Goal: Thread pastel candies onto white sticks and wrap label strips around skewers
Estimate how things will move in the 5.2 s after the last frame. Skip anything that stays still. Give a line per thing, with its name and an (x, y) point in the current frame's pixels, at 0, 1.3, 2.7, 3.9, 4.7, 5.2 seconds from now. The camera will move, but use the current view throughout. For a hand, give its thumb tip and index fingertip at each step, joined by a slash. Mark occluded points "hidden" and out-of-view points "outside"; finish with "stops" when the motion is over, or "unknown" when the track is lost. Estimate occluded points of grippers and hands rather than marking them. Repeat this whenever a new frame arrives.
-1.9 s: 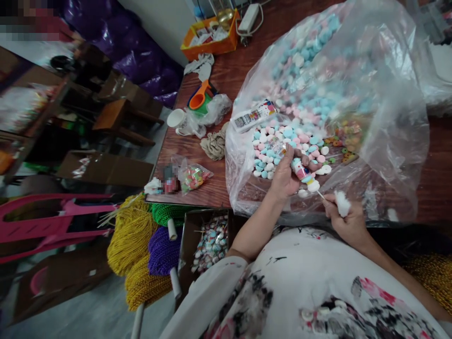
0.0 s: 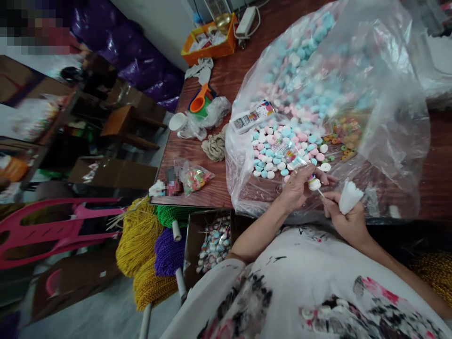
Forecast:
pastel candy skewer: (313, 182) (310, 183) (315, 179) (315, 190) (308, 194) (309, 197)
bundle of white sticks: (350, 198) (334, 207) (363, 183) (341, 228) (335, 199) (336, 191)
clear wrapper strip with colorful label: (295, 158) (294, 169) (296, 156) (304, 184) (300, 191) (301, 196)
left hand: (318, 164)/(319, 180) (286, 150)/(298, 166) (315, 179)/(324, 180) (290, 186)/(299, 177) (298, 202)/(297, 191) (300, 204)/(302, 196)
right hand: (324, 201)/(319, 205) (332, 204)/(325, 201) (324, 196)/(324, 201) (336, 207)/(329, 203) (331, 204)/(330, 212) (325, 203)/(333, 210)

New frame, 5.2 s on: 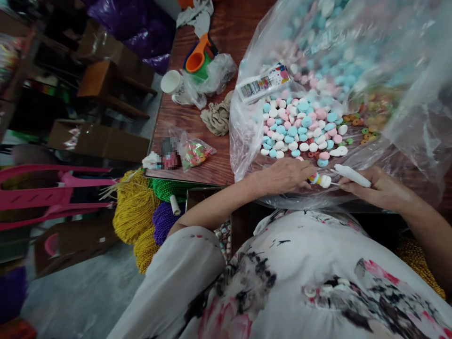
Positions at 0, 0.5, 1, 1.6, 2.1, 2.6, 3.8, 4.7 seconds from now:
pastel candy skewer: (321, 180) (317, 178) (313, 180) (317, 162) (319, 179) (313, 160) (337, 152) (333, 146)
bundle of white sticks: (352, 175) (344, 175) (336, 180) (366, 166) (375, 185) (381, 165) (393, 188) (375, 187)
clear wrapper strip with colorful label: (311, 178) (311, 178) (304, 164) (295, 144) (274, 140) (202, 122) stops
left hand: (311, 186)/(313, 178) (308, 188)/(313, 174) (303, 180)/(308, 175) (305, 166)/(306, 164) (256, 138)/(263, 134) (237, 118)/(246, 103) (332, 163)/(316, 128) (353, 185)/(328, 122)
right hand: (340, 186)/(345, 195) (335, 184)/(336, 192) (326, 188)/(326, 193) (327, 178)/(325, 184) (342, 191)/(345, 193) (331, 179)/(330, 180) (344, 179)/(335, 182) (340, 180)/(330, 184)

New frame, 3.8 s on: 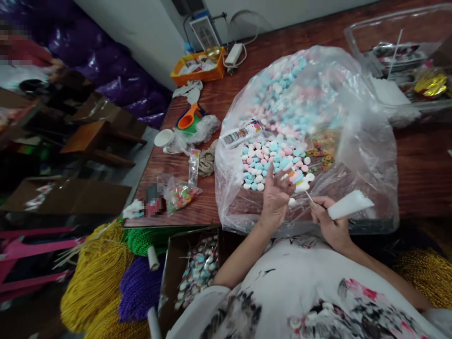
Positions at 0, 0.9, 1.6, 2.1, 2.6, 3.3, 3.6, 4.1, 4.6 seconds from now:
pastel candy skewer: (299, 182) (297, 177) (405, 167) (404, 174) (404, 174) (404, 174) (404, 174) (404, 174) hidden
bundle of white sticks: (349, 204) (339, 205) (401, 189) (367, 200) (334, 182) (347, 185) (358, 183) (356, 183) hidden
left hand: (296, 191)/(284, 164) (315, 206)/(289, 160) (363, 229)/(361, 215) (298, 208)/(306, 197) (285, 189)/(287, 187) (287, 181)/(288, 180) (286, 184)/(291, 182) (312, 179)/(316, 179) (317, 177)/(322, 176)
right hand: (313, 202)/(308, 206) (311, 203)/(305, 208) (420, 198)/(415, 198) (325, 198)/(325, 204) (330, 195)/(325, 191) (331, 197)/(328, 200) (335, 192)/(337, 199) (335, 193)/(331, 196) unknown

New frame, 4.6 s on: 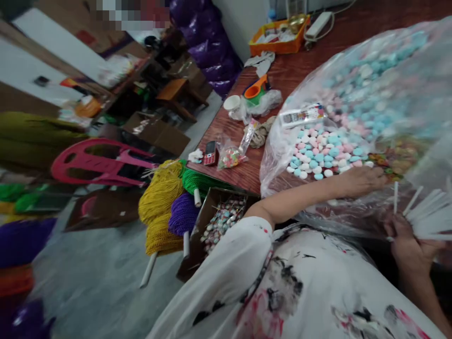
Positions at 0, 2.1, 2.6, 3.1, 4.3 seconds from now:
bundle of white sticks: hidden hidden hidden (443, 207) (450, 214)
left hand: (371, 183)/(376, 185) (176, 158)/(180, 158) (189, 152)/(189, 153) (296, 174)/(297, 168) (356, 171)/(357, 175)

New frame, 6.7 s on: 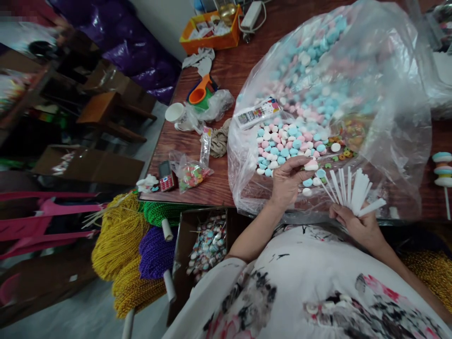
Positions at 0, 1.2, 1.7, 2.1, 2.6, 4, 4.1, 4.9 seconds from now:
bundle of white sticks: (353, 191) (356, 194) (366, 200) (394, 178) (400, 177) (361, 182) (355, 182) (349, 190)
round pink candy: (311, 165) (324, 167) (333, 180) (364, 178) (372, 177) (343, 185) (341, 186) (336, 194)
small yellow ring candy: hidden hidden hidden hidden hidden (332, 155) (328, 160) (328, 172)
left hand: (316, 174)/(307, 162) (328, 176)/(328, 161) (339, 194)/(344, 186) (308, 168)/(312, 164) (306, 167)/(310, 166) (338, 159)/(329, 156) (331, 165)/(324, 160) (334, 178)/(325, 174)
right hand: (334, 205)/(336, 214) (335, 203)/(335, 218) (339, 206)/(338, 219) (361, 190)/(364, 205) (370, 189)/(371, 203) (347, 196)/(341, 196) (346, 197)/(340, 199) (342, 205)/(341, 212)

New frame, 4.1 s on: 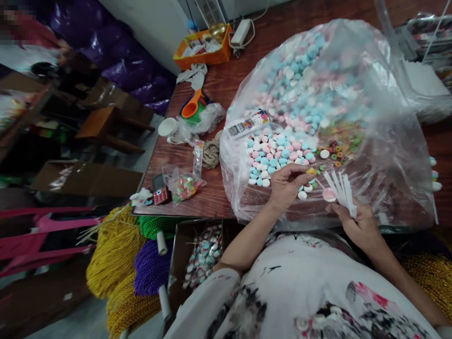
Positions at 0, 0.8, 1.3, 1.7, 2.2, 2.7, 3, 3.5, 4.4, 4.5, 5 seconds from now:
bundle of white sticks: (343, 190) (337, 198) (358, 202) (373, 184) (369, 186) (371, 187) (380, 189) (422, 196) (345, 199) (341, 199) (354, 209)
round pink candy: (329, 195) (325, 203) (329, 201) (349, 187) (346, 188) (348, 189) (353, 189) (385, 191) (335, 205) (331, 205) (336, 211)
small yellow ring candy: (312, 171) (312, 183) (321, 194) (345, 181) (343, 181) (345, 182) (350, 182) (387, 182) (327, 200) (325, 200) (328, 204)
left hand: (314, 176)/(309, 171) (317, 190)/(311, 185) (326, 202)/(321, 191) (304, 200)/(305, 200) (301, 197)/(302, 200) (297, 206)/(301, 205) (299, 211)/(299, 210) (305, 199)/(305, 198) (322, 197)/(321, 182) (320, 198)/(318, 183) (314, 192)/(309, 179)
right hand: (334, 206)/(329, 208) (331, 213)/(331, 221) (333, 211)/(333, 221) (347, 197)/(348, 209) (347, 199)/(348, 210) (346, 199)/(347, 210) (351, 201)/(351, 212) (374, 197)/(377, 211) (338, 214)/(331, 209) (336, 215)/(332, 215) (340, 222)/(344, 233)

